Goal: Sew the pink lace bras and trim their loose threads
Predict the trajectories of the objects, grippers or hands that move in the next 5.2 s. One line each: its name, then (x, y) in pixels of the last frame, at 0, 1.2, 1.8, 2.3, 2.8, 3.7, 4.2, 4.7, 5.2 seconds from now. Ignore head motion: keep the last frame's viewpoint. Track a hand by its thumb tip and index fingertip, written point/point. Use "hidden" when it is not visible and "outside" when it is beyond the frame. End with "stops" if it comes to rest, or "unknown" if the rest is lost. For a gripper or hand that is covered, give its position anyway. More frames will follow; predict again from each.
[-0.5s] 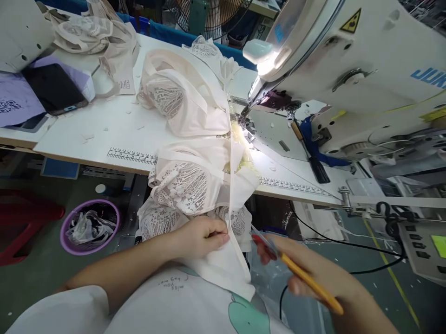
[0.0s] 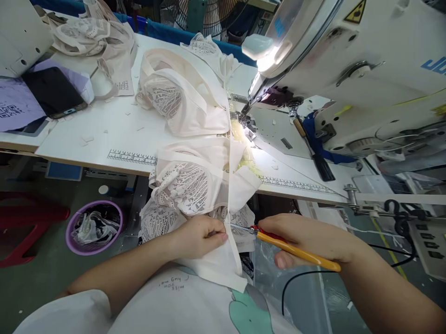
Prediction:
scissors with red and orange handles: (275, 241) (256, 240) (242, 256) (258, 257) (269, 260) (281, 280) (282, 284) (287, 263) (263, 260)
pink lace bra piece: (202, 249) (209, 233) (219, 242) (215, 242) (227, 251) (238, 249) (238, 253) (234, 244) (230, 246)
left hand: (225, 236)/(216, 245) (206, 216)/(205, 204) (235, 253)/(237, 249) (220, 233)/(208, 237) (234, 239)/(228, 248) (246, 247)/(237, 253) (245, 250)/(237, 255) (241, 239)/(234, 246) (239, 237)/(232, 243)
right hand: (266, 264)/(281, 245) (237, 233)/(239, 231) (229, 245)/(237, 253) (228, 255)/(234, 236) (246, 255)/(243, 259) (266, 300)/(289, 288) (268, 295)/(294, 291) (263, 265)/(272, 268) (242, 254)/(243, 249)

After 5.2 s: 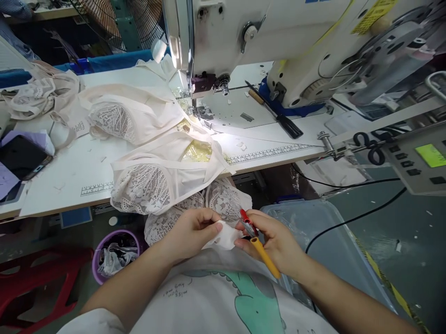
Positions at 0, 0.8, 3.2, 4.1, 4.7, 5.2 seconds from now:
scissors with red and orange handles: (256, 239) (252, 234) (270, 267) (267, 211) (251, 204) (231, 222)
pink lace bra piece: (164, 178) (164, 178) (192, 254) (203, 249) (199, 246) (201, 245)
left hand: (226, 226)/(223, 234) (221, 220)/(222, 227) (157, 242)/(167, 241) (216, 221)/(203, 234) (211, 222)/(201, 237) (202, 225)/(215, 213)
right hand: (233, 241)/(237, 235) (229, 236)/(238, 232) (258, 276)/(267, 275) (263, 229)/(272, 219) (243, 224)/(257, 210) (208, 227)/(224, 226)

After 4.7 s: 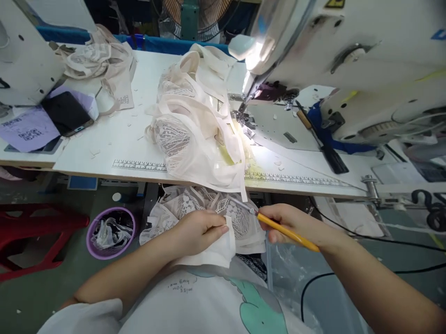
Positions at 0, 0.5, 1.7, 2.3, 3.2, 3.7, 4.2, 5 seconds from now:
scissors with red and orange handles: (272, 224) (250, 235) (265, 249) (276, 242) (249, 239) (254, 248) (259, 247) (290, 233)
pink lace bra piece: (208, 249) (220, 249) (214, 243) (220, 242) (215, 237) (210, 242) (212, 241) (227, 228)
left hand: (226, 228)/(213, 241) (220, 229)/(238, 222) (225, 221)/(216, 208) (233, 225)/(220, 222) (210, 230)/(215, 204) (225, 220)/(221, 230) (224, 218)/(219, 226) (237, 194)/(232, 197)
right hand: (261, 241)/(275, 231) (227, 234)/(240, 236) (241, 245)/(245, 243) (252, 234)/(251, 239) (236, 233)/(240, 233) (232, 243)/(236, 231) (236, 241)/(240, 245) (261, 222)/(269, 217)

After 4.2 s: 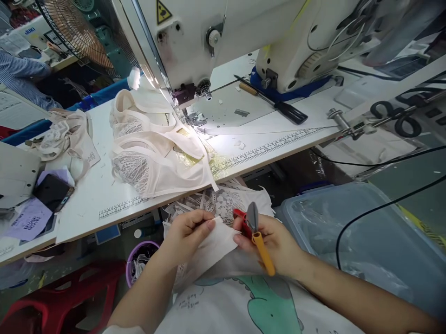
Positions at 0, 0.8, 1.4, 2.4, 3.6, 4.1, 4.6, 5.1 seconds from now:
scissors with red and orange handles: (255, 235) (268, 212) (269, 212) (301, 211) (306, 203) (305, 204) (300, 206) (301, 201)
pink lace bra piece: (209, 249) (207, 232) (209, 236) (224, 233) (226, 230) (224, 233) stops
left hand: (214, 221)/(215, 230) (208, 196)/(210, 200) (212, 206)/(212, 208) (243, 196)/(239, 203) (237, 196)/(236, 200) (242, 197)/(241, 201) (243, 195)/(242, 197) (238, 192)/(236, 196)
right hand: (230, 239)/(239, 240) (240, 213)/(246, 203) (237, 205)/(243, 208) (303, 234)/(282, 220) (281, 212)/(310, 210) (290, 219)/(311, 200) (281, 220)/(309, 204) (284, 220)/(308, 201)

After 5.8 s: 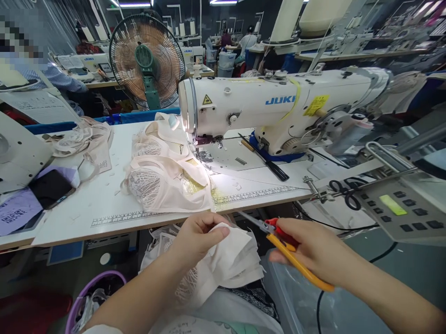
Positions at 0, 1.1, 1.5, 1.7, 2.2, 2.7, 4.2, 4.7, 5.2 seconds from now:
scissors with red and orange handles: (282, 242) (255, 257) (258, 261) (256, 258) (238, 254) (232, 243) (222, 186) (181, 185) (233, 176)
pink lace bra piece: (209, 262) (199, 271) (200, 276) (201, 275) (199, 274) (198, 264) (184, 245) (186, 248) (191, 245)
pink lace bra piece: (167, 185) (167, 185) (167, 185) (167, 185) (167, 185) (167, 185) (173, 188) (130, 185) (131, 183)
left hand: (231, 228)/(231, 230) (202, 241)/(203, 241) (206, 247)/(206, 243) (206, 247)/(208, 241) (197, 260)/(200, 261) (197, 249)/(197, 246) (185, 227)/(186, 230) (184, 235)/(183, 231) (188, 226)/(188, 225)
right hand: (263, 252)/(293, 249) (225, 246)/(235, 247) (229, 253)/(233, 249) (230, 253)/(237, 260) (216, 264)/(221, 258) (211, 254)/(222, 249) (218, 200)/(233, 197) (177, 198)/(189, 194) (239, 197)/(241, 194)

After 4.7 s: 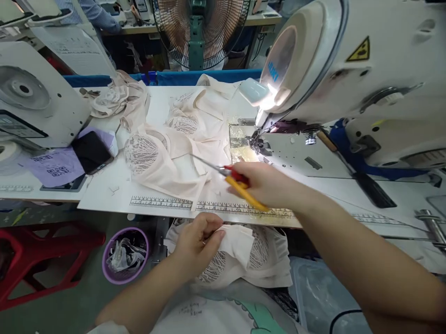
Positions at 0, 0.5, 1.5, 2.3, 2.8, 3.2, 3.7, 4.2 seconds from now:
scissors with red and orange handles: (233, 180) (308, 183) stops
pink lace bra piece: (223, 249) (228, 246) (219, 247) (221, 237) (220, 236) (220, 236) (220, 233) (217, 236)
left hand: (221, 234)/(220, 228) (225, 223)/(226, 222) (210, 229)/(220, 227) (210, 233)/(217, 219) (211, 228)/(217, 218) (210, 232)/(214, 219) (209, 227)/(214, 217) (201, 239)/(205, 225)
right hand: (220, 191)/(236, 190) (295, 206)/(298, 201) (238, 221)/(236, 228) (234, 226)/(230, 224) (235, 225)/(230, 221) stops

